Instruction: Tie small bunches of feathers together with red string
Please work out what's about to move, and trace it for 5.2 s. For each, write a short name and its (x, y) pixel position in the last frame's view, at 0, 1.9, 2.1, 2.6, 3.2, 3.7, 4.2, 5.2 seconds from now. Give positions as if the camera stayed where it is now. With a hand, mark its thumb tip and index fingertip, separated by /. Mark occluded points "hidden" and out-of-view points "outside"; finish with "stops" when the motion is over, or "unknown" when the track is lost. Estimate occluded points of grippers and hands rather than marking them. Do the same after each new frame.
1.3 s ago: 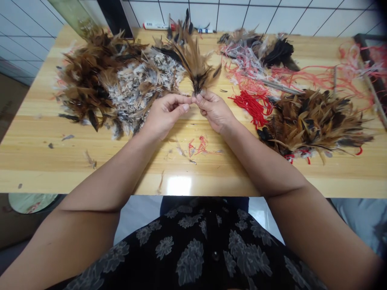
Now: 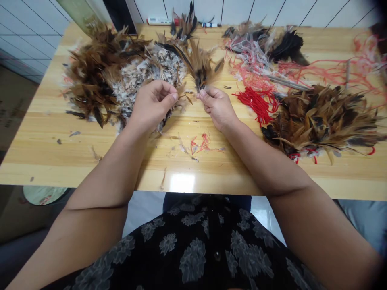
small bunch of brown feathers: (200, 69) (198, 76) (197, 76) (204, 69) (205, 71) (219, 62) (215, 64) (203, 72)
long black feather: (172, 49) (172, 49) (172, 49) (172, 49) (172, 49) (172, 49) (189, 54) (184, 66)
left hand: (183, 91)/(171, 95) (191, 84)/(189, 85) (190, 84)/(187, 83) (173, 76)/(168, 83) (180, 91)/(176, 91) (179, 82)/(185, 84) (191, 78)/(190, 77) (197, 96)/(180, 96)

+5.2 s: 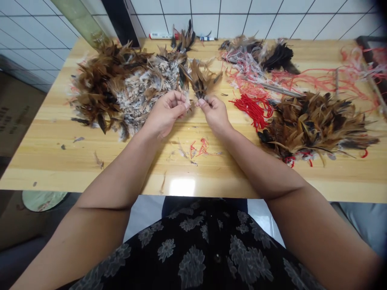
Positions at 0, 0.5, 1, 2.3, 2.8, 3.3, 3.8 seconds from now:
small bunch of brown feathers: (201, 81) (205, 77) (208, 74) (197, 84) (200, 82) (195, 86) (193, 89)
long black feather: (184, 77) (173, 62) hidden hidden hidden hidden hidden
left hand: (196, 103)/(180, 103) (189, 78)/(171, 81) (182, 103)/(185, 101) (192, 112)/(187, 110) (192, 102)/(179, 107) (193, 102)/(178, 106) (195, 103)/(177, 107)

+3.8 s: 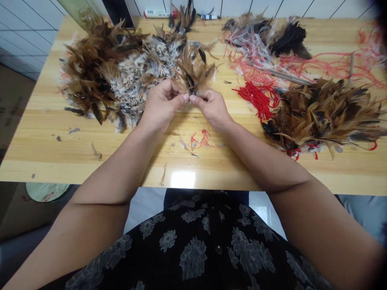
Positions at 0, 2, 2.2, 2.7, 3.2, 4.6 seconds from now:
small bunch of brown feathers: (193, 75) (186, 80) (176, 76) (179, 78) (183, 77) hidden
left hand: (196, 92)/(177, 96) (196, 99)/(190, 97) (192, 90)/(174, 99) (196, 92)/(180, 99) (199, 93)/(185, 93) (238, 82)/(236, 79)

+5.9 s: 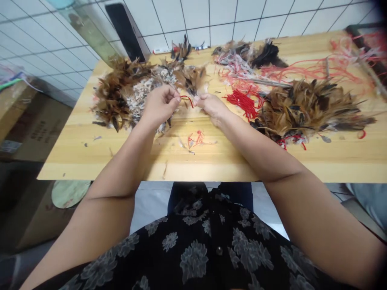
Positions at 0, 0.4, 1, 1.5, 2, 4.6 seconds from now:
small bunch of brown feathers: (191, 81) (192, 82) (191, 84) (193, 82) (186, 86) (168, 102)
short red string: (188, 98) (187, 100) (186, 102) (183, 99) (181, 98) (184, 114)
left hand: (180, 98)/(173, 100) (185, 99)/(175, 104) (184, 94)/(174, 104) (183, 95)/(171, 103) (182, 94)/(173, 103) (188, 113)/(182, 115)
right hand: (190, 98)/(195, 103) (190, 103)/(196, 107) (187, 104)/(192, 108) (192, 103)/(196, 106) (183, 104)/(190, 108) (165, 115)/(185, 120)

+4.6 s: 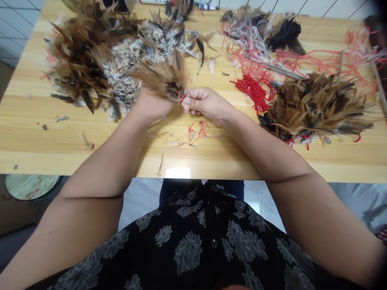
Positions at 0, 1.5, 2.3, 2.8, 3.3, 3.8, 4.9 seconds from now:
small bunch of brown feathers: (164, 79) (164, 66) (179, 57) (183, 55) (183, 60) (187, 65) (191, 62)
short red string: (184, 97) (187, 89) (189, 84) (186, 76) (184, 88) (184, 91) (187, 86)
left hand: (189, 97)/(180, 98) (185, 96)/(178, 91) (189, 87)/(181, 89) (181, 91)/(179, 79) (186, 96)/(182, 80) (182, 98)/(185, 82) (185, 94)/(181, 80)
right hand: (161, 96)/(186, 106) (166, 90)/(191, 102) (184, 86)/(193, 90) (180, 87)/(188, 92) (178, 86)/(188, 97) (176, 87)/(188, 98) (178, 81)/(193, 100)

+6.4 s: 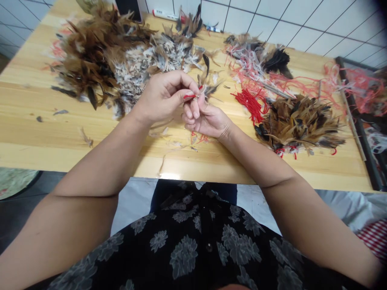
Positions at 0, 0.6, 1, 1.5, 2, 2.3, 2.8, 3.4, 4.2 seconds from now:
small bunch of brown feathers: (206, 85) (205, 89) (205, 88) (207, 90) (207, 89) (207, 86) (202, 78) (198, 72) (196, 68)
short red string: (191, 96) (198, 104) (196, 104) (194, 99) (195, 93) (193, 87) (192, 86) (190, 90) (195, 96)
left hand: (199, 90)/(197, 93) (198, 103)/(195, 96) (198, 90)/(189, 96) (194, 112)/(194, 96) (197, 92)/(191, 94) (199, 90)/(189, 94) (196, 87)/(191, 89) (194, 95)/(185, 89) (188, 106)/(190, 91)
right hand: (184, 94)/(194, 108) (179, 92)/(196, 114) (179, 97)/(196, 117) (185, 92)/(199, 113) (182, 87)/(199, 115) (181, 88)/(200, 115) (183, 84)/(194, 109) (179, 99)/(190, 101) (189, 96)/(193, 100)

